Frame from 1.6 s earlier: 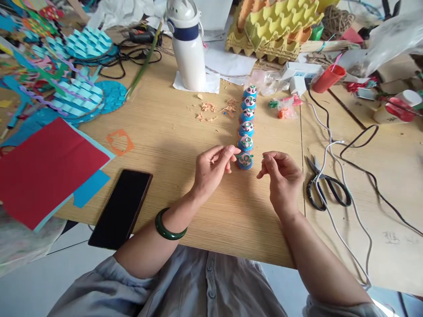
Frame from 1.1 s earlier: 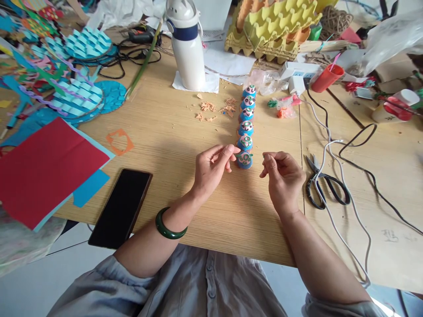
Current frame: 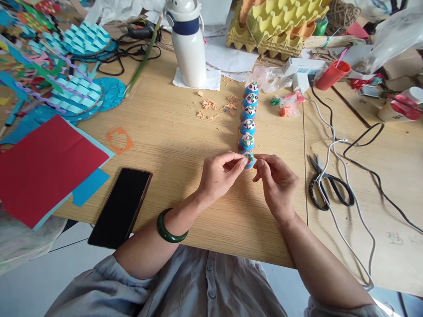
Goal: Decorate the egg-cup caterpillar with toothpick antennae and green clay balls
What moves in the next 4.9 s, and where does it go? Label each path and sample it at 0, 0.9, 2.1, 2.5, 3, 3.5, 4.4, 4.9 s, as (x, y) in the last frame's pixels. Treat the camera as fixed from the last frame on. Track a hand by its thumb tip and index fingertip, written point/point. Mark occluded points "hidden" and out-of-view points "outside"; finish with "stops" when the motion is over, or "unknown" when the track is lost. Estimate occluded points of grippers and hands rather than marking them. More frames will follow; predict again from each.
clear bag of green clay: (278, 101) (278, 101) (278, 101) (278, 101) (278, 101) (292, 88) (248, 157) (246, 159)
left hand: (250, 159)/(250, 164) (246, 157)/(252, 155) (240, 147)/(241, 137) (237, 144)/(237, 137) (229, 145)/(233, 144) (227, 146)/(233, 144) (250, 158)/(249, 156) (248, 157)/(248, 156)
right hand: (258, 161)/(252, 157) (256, 157)/(257, 158) (253, 134)/(256, 140) (271, 136)/(271, 136) (300, 105)/(298, 109) (301, 92)/(302, 99) (269, 153)/(259, 161) (262, 158)/(253, 162)

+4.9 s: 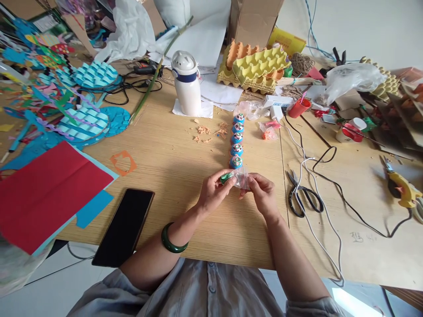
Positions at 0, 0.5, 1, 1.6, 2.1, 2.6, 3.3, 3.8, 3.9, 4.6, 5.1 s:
clear bag of green clay: (235, 179) (237, 182) (250, 169) (241, 172) (236, 174) (237, 180) (245, 177) (237, 178) (236, 180) (241, 178) (235, 180)
left hand: (237, 177)/(237, 175) (240, 182)/(241, 177) (234, 179)/(234, 171) (239, 184)/(237, 188) (235, 185)/(233, 195) (235, 189)/(232, 200) (231, 173)/(232, 170) (231, 170)/(229, 181) (230, 170)/(227, 182) (234, 175)/(231, 182) (234, 181)/(226, 188)
right hand: (248, 178)/(242, 180) (246, 185)/(241, 188) (252, 178)/(253, 180) (243, 184)/(242, 186) (240, 186)/(236, 184) (248, 184)/(245, 181) (250, 176)/(246, 174) (247, 180)/(244, 180) (247, 180)/(242, 177) (245, 180)/(241, 172) (235, 188)/(233, 179)

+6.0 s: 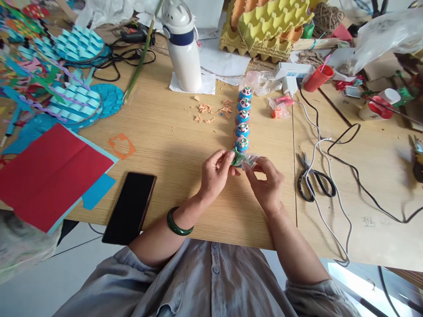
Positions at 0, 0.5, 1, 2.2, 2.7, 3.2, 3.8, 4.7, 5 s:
clear bag of green clay: (243, 160) (243, 161) (243, 161) (237, 150) (239, 154) (244, 160) (238, 172) (285, 112) (277, 111)
left hand: (236, 151)/(235, 161) (240, 156)/(238, 164) (242, 157)/(237, 164) (232, 146)/(228, 155) (234, 151)/(232, 157) (239, 153)/(236, 148) (243, 161)/(240, 168) (230, 156)/(236, 150) (231, 155)/(236, 150)
right hand: (246, 165)/(247, 162) (245, 165)/(244, 164) (244, 168)/(243, 166) (271, 148)/(261, 154) (260, 155)/(252, 156) (252, 158)/(251, 167) (238, 169)/(239, 177) (284, 125)/(286, 126) (287, 119)/(294, 117)

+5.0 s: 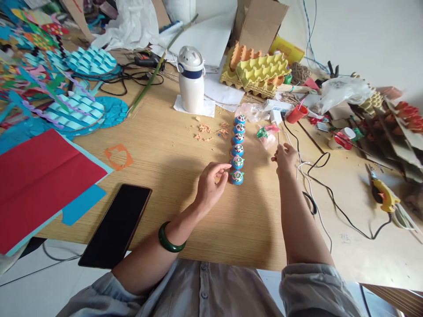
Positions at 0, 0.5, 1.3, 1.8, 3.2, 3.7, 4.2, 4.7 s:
blue egg-cup caterpillar: (238, 149) (238, 149) (238, 149) (238, 149) (233, 185) (237, 183) stops
red plastic cup: (297, 114) (297, 114) (296, 111) (301, 110) (261, 200) (259, 195) stops
left hand: (227, 172)/(232, 168) (236, 171)/(242, 169) (219, 165)/(220, 165) (230, 169)/(228, 165) (228, 228)/(221, 208) (258, 204)/(246, 175) (260, 205)/(252, 185) (258, 205)/(253, 184)
right hand: (275, 144)/(279, 143) (244, 172)/(243, 152) (297, 117)/(300, 109) (307, 112)/(303, 110) (265, 208)/(259, 204) (263, 190)/(258, 189) (260, 193)/(256, 190) (256, 191)/(253, 196)

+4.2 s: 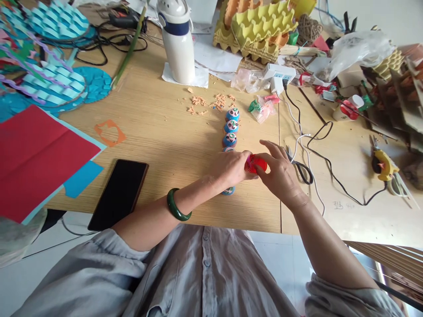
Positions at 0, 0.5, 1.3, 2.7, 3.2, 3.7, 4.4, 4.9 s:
bunch of toothpicks: hidden hidden (262, 160) (254, 145) (240, 144) (240, 145) (253, 156) (252, 161)
left hand: (256, 176)/(250, 157) (255, 175)/(250, 156) (261, 153)/(256, 150) (260, 151)/(262, 160) (251, 148)/(248, 155) (248, 149)/(249, 155) (268, 166)/(264, 173) (261, 163)/(257, 179)
right hand: (257, 163)/(253, 162) (254, 163)/(250, 168) (269, 154)/(270, 157) (273, 141)/(271, 146) (265, 158)/(261, 158) (267, 157)/(264, 161) (258, 150)/(256, 146) (256, 154)/(256, 158)

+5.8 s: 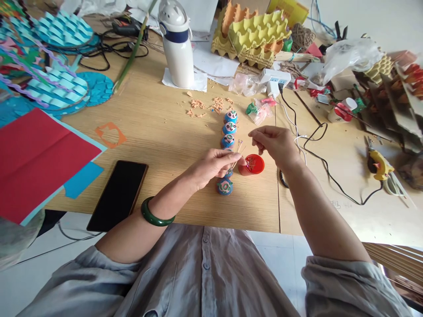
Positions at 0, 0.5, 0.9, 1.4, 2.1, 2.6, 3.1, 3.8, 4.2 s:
bunch of toothpicks: (238, 151) (216, 144) (220, 146) (216, 145) (220, 148) (220, 149) (239, 153) (234, 158) (222, 150)
left hand: (246, 153)/(244, 165) (224, 145)/(226, 156) (228, 145)/(229, 157) (223, 148)/(225, 156) (231, 150)/(230, 161) (231, 152)/(230, 162) (247, 158)/(240, 171) (244, 166)/(240, 172) (230, 152)/(231, 158)
right hand: (249, 133)/(250, 138) (219, 115)/(219, 117) (212, 133)/(228, 141) (238, 130)/(243, 139) (261, 165)/(260, 168) (268, 158)/(267, 163) (254, 161)/(254, 168) (242, 149)/(242, 155) (262, 158)/(262, 153)

